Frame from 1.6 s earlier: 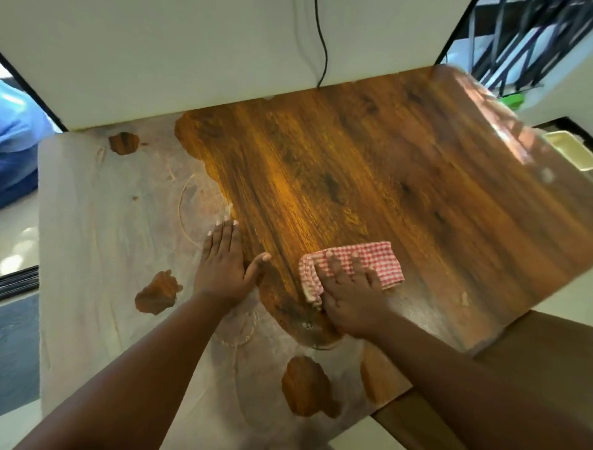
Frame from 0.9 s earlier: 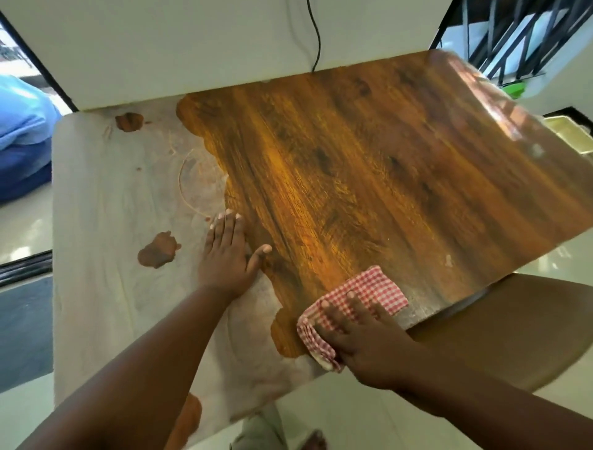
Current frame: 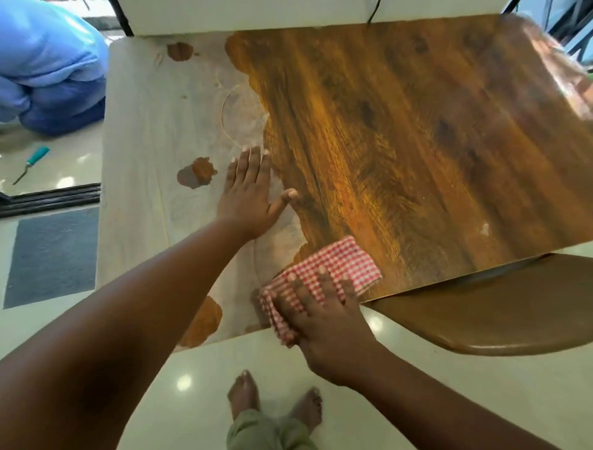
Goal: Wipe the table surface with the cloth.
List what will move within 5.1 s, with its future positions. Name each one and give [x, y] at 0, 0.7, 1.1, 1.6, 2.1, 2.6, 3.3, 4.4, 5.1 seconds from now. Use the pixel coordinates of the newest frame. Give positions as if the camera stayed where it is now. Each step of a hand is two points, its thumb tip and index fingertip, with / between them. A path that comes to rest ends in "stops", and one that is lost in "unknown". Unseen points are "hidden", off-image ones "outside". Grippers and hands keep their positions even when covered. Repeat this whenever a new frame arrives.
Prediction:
red and white checkered cloth: [318, 276] [313, 269] [295, 255] [267, 204] [258, 158] [261, 137] [251, 112] [231, 68] [232, 42]
left hand: [291, 190]/[264, 152] [240, 209]/[215, 167] [230, 209]/[200, 168] [229, 208]/[194, 165] [230, 206]/[193, 166] [192, 133]/[155, 107] [197, 99]/[161, 79] [193, 99]/[163, 79] [192, 96]/[160, 75]
right hand: [288, 330]/[272, 291] [290, 301]/[278, 269] [267, 291]/[260, 259] [237, 237]/[230, 211] [227, 187]/[218, 158] [228, 162]/[223, 139] [229, 138]/[218, 116] [207, 88]/[202, 70] [209, 53]/[207, 40]

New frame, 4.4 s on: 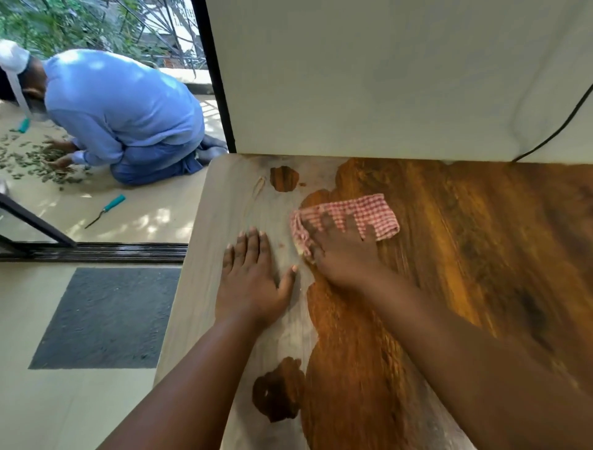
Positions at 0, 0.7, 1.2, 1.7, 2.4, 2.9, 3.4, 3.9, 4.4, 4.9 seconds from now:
red and white checkered cloth: [344, 220] [345, 176] [354, 171] [329, 172] [310, 168] [301, 180] [308, 205] [325, 253] [325, 297] [353, 351]
left hand: [292, 263]/[259, 226] [292, 262]/[258, 224] [291, 263]/[259, 225] [291, 262]/[257, 226] [294, 263]/[255, 226] [294, 264]/[252, 228] [304, 270]/[247, 224] [267, 313]/[213, 253] [261, 375]/[212, 309] [263, 402]/[214, 318]
right hand: [310, 241]/[306, 213] [316, 187]/[314, 168] [325, 181]/[323, 164] [300, 184]/[298, 167] [274, 177]/[277, 160] [266, 193]/[266, 172] [271, 226]/[267, 198] [282, 275]/[280, 243] [275, 326]/[274, 284] [303, 377]/[299, 330]

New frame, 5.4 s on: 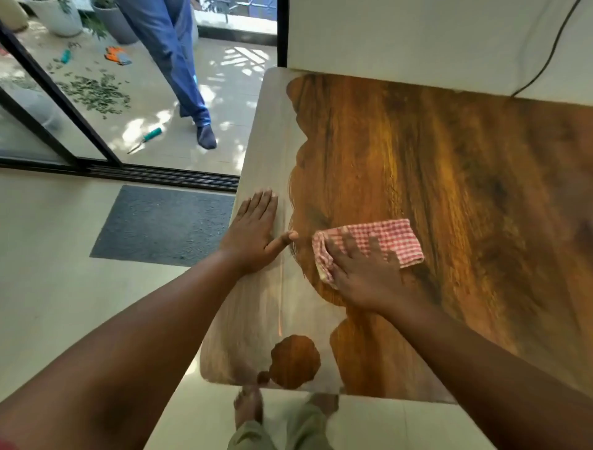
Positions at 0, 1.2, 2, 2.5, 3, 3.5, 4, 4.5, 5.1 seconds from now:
red and white checkered cloth: [368, 246] [341, 343] [285, 337] [292, 346] [271, 294] [269, 257] [272, 202] [279, 166] [283, 148]
left hand: [295, 232]/[273, 191] [293, 255]/[275, 211] [261, 256]/[254, 228] [258, 269]/[258, 230] [257, 211]/[258, 206] [236, 150]/[249, 162] [206, 141]/[218, 156] [248, 162]/[226, 145] [263, 169]/[230, 153]
right hand: [327, 263]/[329, 233] [305, 370]/[300, 329] [236, 354]/[239, 313] [256, 396]/[252, 352] [242, 334]/[232, 306] [243, 292]/[230, 268] [244, 234]/[236, 206] [252, 196]/[240, 177] [270, 176]/[257, 157]

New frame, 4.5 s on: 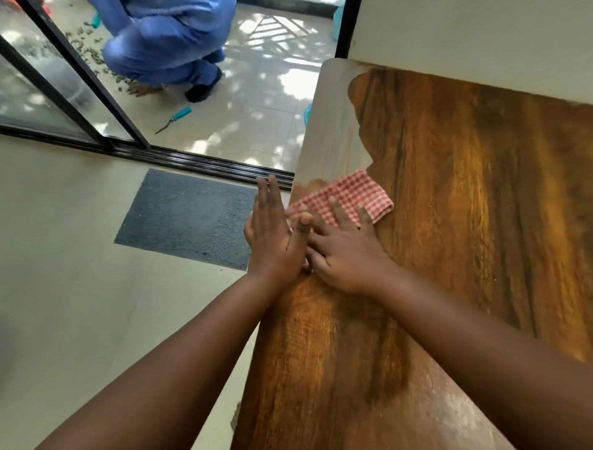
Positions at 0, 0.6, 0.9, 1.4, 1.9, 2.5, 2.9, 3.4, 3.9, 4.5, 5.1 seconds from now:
red and white checkered cloth: [340, 206] [347, 182] [336, 137] [357, 106] [349, 86] [359, 70] [367, 77] [379, 78] [390, 93] [380, 189] outside
left hand: [307, 213]/[274, 174] [322, 216]/[277, 180] [327, 217]/[281, 179] [331, 217]/[291, 179] [333, 219]/[290, 180] [359, 146]/[322, 107] [362, 148]/[326, 110] [362, 150]/[323, 114] [366, 153]/[323, 108] [366, 159]/[323, 111] outside/[337, 427]
right hand: [302, 244]/[288, 213] [326, 217]/[311, 191] [299, 155]/[293, 131] [321, 117]/[318, 95] [309, 92]/[309, 74] [326, 77]/[322, 56] [339, 90]/[330, 68] [347, 86]/[342, 65] [358, 103]/[352, 82] [339, 206]/[330, 179] outside

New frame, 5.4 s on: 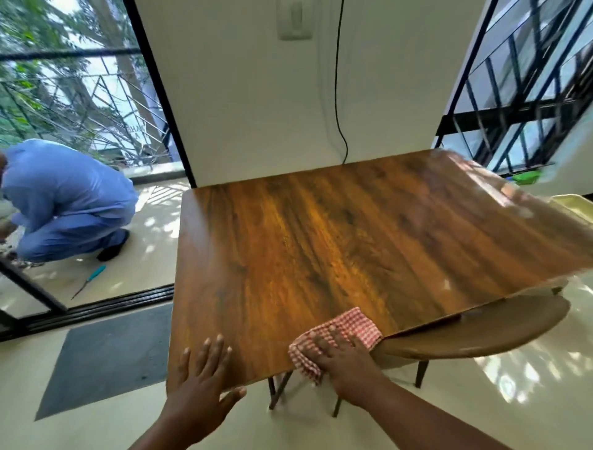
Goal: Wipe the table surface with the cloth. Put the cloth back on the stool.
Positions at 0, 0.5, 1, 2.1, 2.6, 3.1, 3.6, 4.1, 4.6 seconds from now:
red and white checkered cloth: [335, 339] [350, 363] outside outside outside outside outside outside outside
left hand: [246, 386]/[224, 337] [356, 409]/[309, 416] outside outside outside outside outside outside outside
right hand: [329, 364]/[301, 342] [361, 374]/[342, 358] outside outside outside outside outside outside outside

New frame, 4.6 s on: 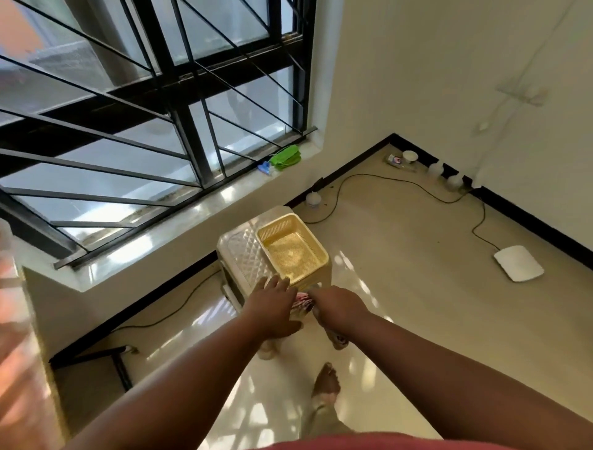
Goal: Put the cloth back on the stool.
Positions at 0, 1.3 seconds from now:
red and white checkered cloth: [306, 303] [289, 244]
left hand: [301, 322]/[297, 284] [274, 243]/[271, 242]
right hand: [315, 301]/[307, 297] [286, 264]/[288, 260]

